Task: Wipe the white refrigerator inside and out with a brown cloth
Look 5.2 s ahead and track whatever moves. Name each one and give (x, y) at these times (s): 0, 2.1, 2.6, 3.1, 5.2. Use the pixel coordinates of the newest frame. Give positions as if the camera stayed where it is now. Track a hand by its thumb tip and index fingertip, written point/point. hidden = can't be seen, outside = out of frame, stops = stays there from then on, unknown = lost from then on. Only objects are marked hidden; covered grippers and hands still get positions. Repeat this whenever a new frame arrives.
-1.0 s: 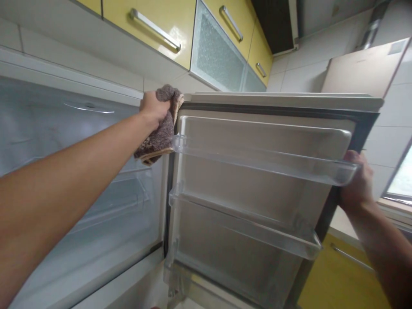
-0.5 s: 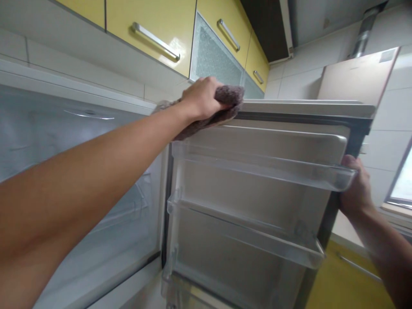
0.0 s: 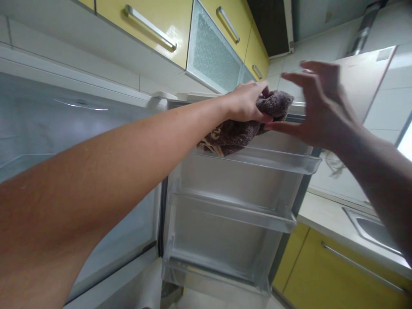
brown patterned cloth: (248, 125) hidden (268, 280) (205, 288) hidden
white refrigerator door with clear shelves: (237, 196) (227, 183) (228, 182) (229, 180) (234, 194)
left hand: (268, 121)/(270, 98) (225, 155)/(217, 149) (222, 167)/(230, 151) (215, 205)/(211, 198) (208, 212)/(205, 206)

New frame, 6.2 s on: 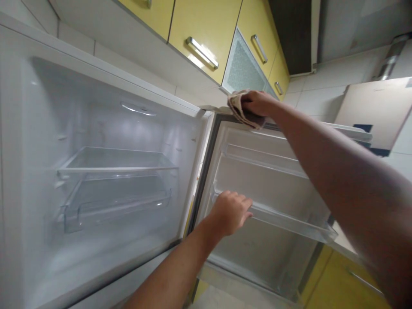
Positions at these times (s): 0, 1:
brown patterned cloth: (245, 109) (197, 159)
white refrigerator door with clear shelves: (270, 202) (282, 209)
left hand: (252, 216)/(246, 210) (188, 190)/(183, 178)
right hand: (244, 109)/(243, 100) (190, 164)/(187, 155)

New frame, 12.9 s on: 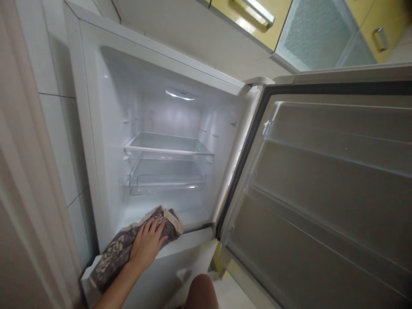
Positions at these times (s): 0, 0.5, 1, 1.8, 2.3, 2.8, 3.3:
brown patterned cloth: (134, 245) (161, 234) (164, 235) (148, 232) (91, 180) (110, 193) (99, 109)
left hand: (163, 235)/(165, 220) (173, 244)/(184, 218) (138, 238)/(155, 222) (149, 235)/(159, 216) (95, 197)/(89, 175) (115, 208)/(118, 191) (111, 114)/(90, 88)

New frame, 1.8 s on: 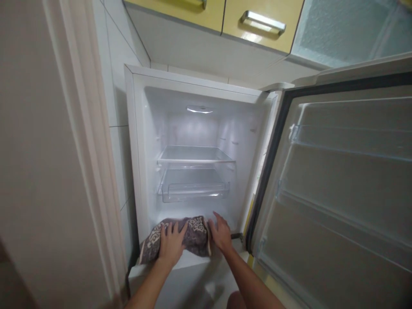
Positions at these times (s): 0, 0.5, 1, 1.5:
brown patterned cloth: (177, 239) (137, 189) (147, 201) (141, 132)
left hand: (178, 242)/(185, 224) (139, 203)/(137, 184) (151, 214)/(152, 199) (149, 135)/(136, 117)

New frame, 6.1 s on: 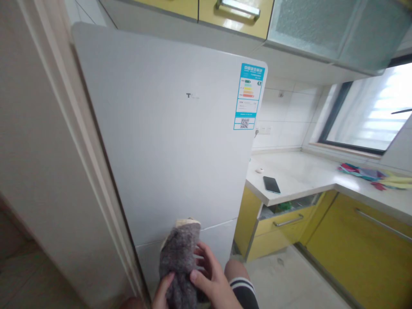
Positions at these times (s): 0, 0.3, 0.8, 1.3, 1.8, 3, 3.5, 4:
brown patterned cloth: (180, 264) (200, 259) (196, 261) (196, 272) (191, 264) (188, 272) (188, 276) (161, 266)
left hand: (177, 267)/(183, 259) (189, 261)/(183, 240) (191, 265)/(185, 265) (185, 247)/(174, 244) (201, 251)/(190, 246) (185, 231)/(188, 228) (183, 235)/(185, 232) (147, 210)/(146, 207)
right hand: (193, 275)/(193, 245) (208, 270)/(204, 246) (211, 254)/(224, 219) (220, 245)/(209, 236) (194, 259)/(193, 246) (188, 230)/(191, 237) (188, 244)/(190, 244) unknown

